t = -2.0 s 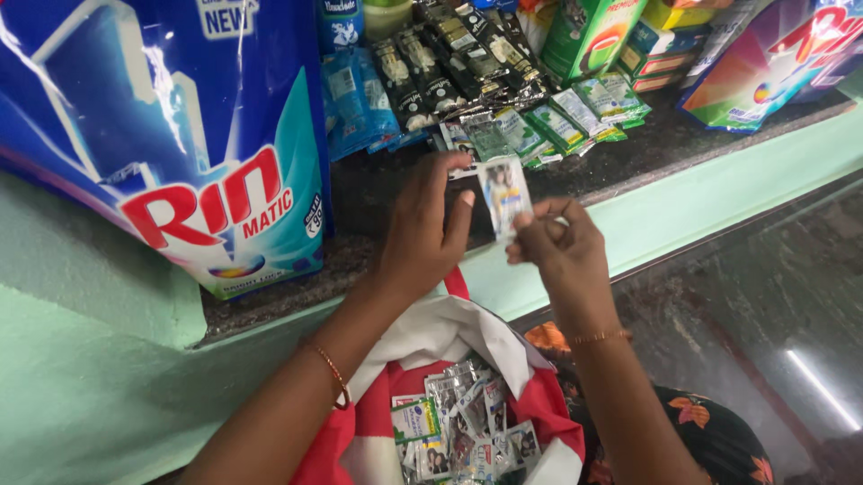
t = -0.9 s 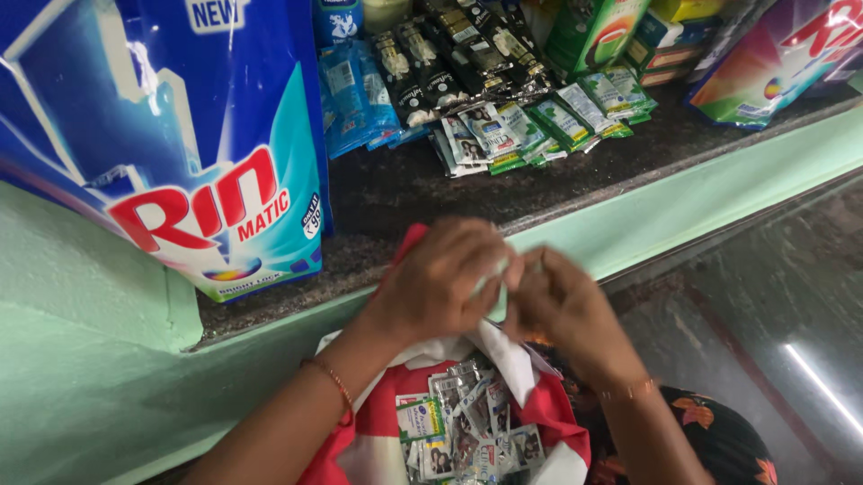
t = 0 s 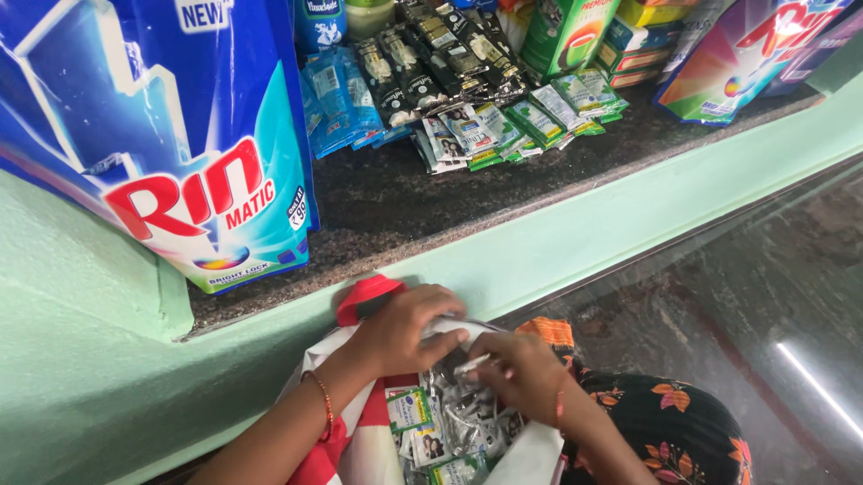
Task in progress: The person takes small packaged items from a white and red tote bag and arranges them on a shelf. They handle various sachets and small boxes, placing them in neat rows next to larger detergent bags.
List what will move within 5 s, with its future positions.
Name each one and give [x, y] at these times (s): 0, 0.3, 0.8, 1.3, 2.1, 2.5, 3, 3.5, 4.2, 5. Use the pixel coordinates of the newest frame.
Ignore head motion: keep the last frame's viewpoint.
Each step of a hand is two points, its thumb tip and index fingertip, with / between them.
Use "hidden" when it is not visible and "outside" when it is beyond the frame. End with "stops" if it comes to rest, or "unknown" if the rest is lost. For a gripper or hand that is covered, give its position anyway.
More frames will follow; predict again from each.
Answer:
white and red tote bag: [425, 404] [435, 397] [457, 371] [457, 371] [457, 371] [429, 405] [433, 404] [430, 409] [455, 375] [455, 375]
white shampoo sachet: [472, 365] [497, 326] [521, 172] [450, 138] stops
folded strip of white shampoo sachets: hidden hidden hidden hidden hidden hidden hidden [470, 362] [470, 319] [486, 325]
left hand: [462, 339]/[457, 318] [470, 313]/[463, 297] [458, 162]/[453, 121] [441, 161]/[428, 113] [498, 312]/[501, 287] [476, 320]/[456, 313] [439, 301]/[433, 326] [430, 334]/[433, 304] [462, 306]/[472, 326] [486, 314]/[473, 312]
right hand: [481, 370]/[477, 363] [507, 312]/[502, 299] [540, 176]/[551, 167] [476, 149]/[453, 131] [500, 382]/[478, 376] [483, 386]/[461, 347] [482, 377]/[470, 366] [497, 358]/[494, 347] [499, 342]/[490, 337] [502, 332]/[503, 307]

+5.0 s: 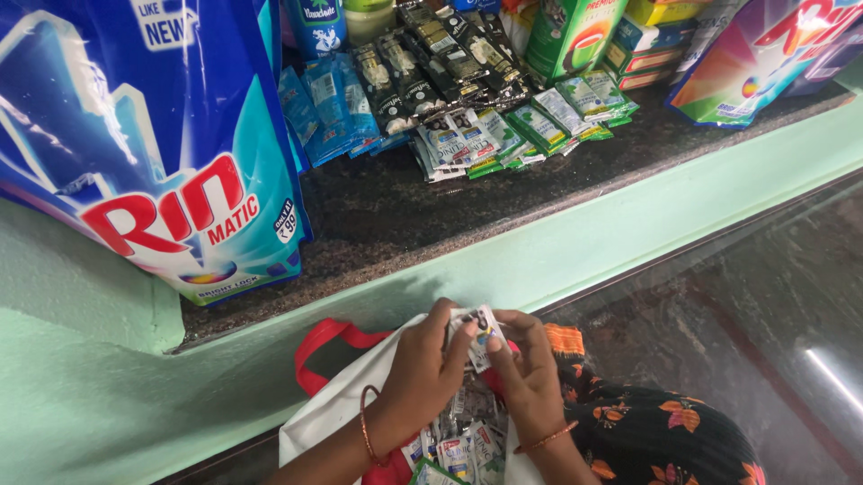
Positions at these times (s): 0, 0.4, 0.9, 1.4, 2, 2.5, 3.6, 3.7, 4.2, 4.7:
white and red tote bag: [411, 418] [411, 418] [411, 418] [411, 418] [411, 418] [411, 418] [411, 418] [411, 418] [431, 450] [437, 441]
folded strip of white shampoo sachets: [479, 335] [469, 315] [466, 299] [413, 182] [419, 172] [411, 167] stops
left hand: [475, 326]/[464, 323] [467, 296]/[452, 266] [406, 146]/[404, 142] [376, 132]/[381, 139] [378, 135]/[378, 137] [376, 134]/[382, 138] [544, 369]/[534, 359] [532, 382]/[517, 378] [484, 341]/[483, 339] [501, 363]/[496, 353]
right hand: [495, 342]/[498, 316] [468, 339]/[466, 306] [467, 306]/[456, 290] [421, 167]/[442, 149] [425, 186]/[435, 176] [415, 188]/[409, 176] [507, 409]/[495, 387] [506, 420]/[495, 406] [485, 422]/[472, 387] [509, 377]/[518, 361]

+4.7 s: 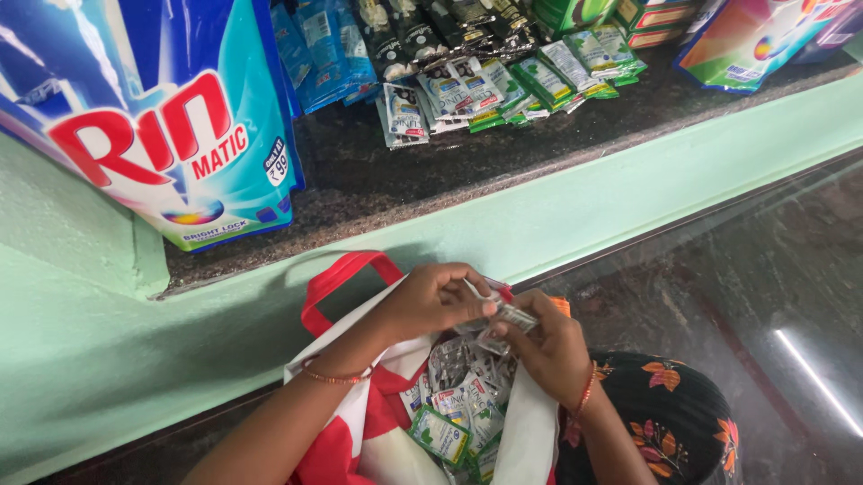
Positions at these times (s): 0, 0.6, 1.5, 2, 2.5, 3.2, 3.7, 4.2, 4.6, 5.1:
white and red tote bag: [425, 391] [425, 391] [425, 391] [425, 391] [420, 366] [430, 388] [431, 388] [435, 381] [445, 354] [443, 355]
white shampoo sachet: [475, 296] [504, 155] [468, 79] stops
white shampoo sachet: [507, 327] [541, 238] [416, 96] [433, 91] stops
white shampoo sachet: hidden hidden hidden hidden hidden [471, 351] [504, 318] [504, 263] [509, 61] [503, 78]
left hand: [492, 312]/[487, 304] [472, 158]/[481, 143] [416, 128]/[400, 79] [413, 115]/[389, 50] [498, 304]/[515, 286] [481, 316]/[488, 306] [498, 329]/[491, 322] [493, 298]/[490, 263] [487, 297]/[485, 252] [495, 298]/[494, 256]
right hand: [499, 328]/[508, 313] [550, 234]/[547, 222] [446, 102]/[418, 74] [473, 135]/[443, 81] [500, 342]/[487, 338] [480, 351]/[480, 334] [510, 322]/[510, 310] [529, 255]/[525, 245] [554, 80]/[517, 41] [559, 200]/[551, 164]

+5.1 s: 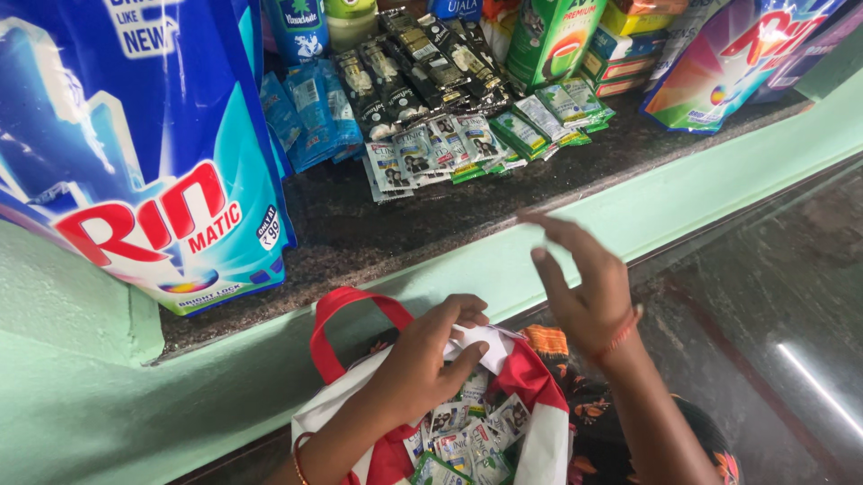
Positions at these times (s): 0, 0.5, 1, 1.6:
white and red tote bag: [438, 411] [424, 424] stops
white shampoo sachet: hidden hidden [484, 409] [515, 350]
green and white sachet: [440, 473] [440, 473] [459, 446] [485, 410]
left hand: [486, 348]/[483, 306] [447, 429]/[444, 405] [471, 418]/[469, 400] [482, 403]/[468, 397]
right hand: [540, 251]/[531, 219] [462, 474]/[457, 402] [477, 428]/[487, 412] [506, 377]/[498, 368]

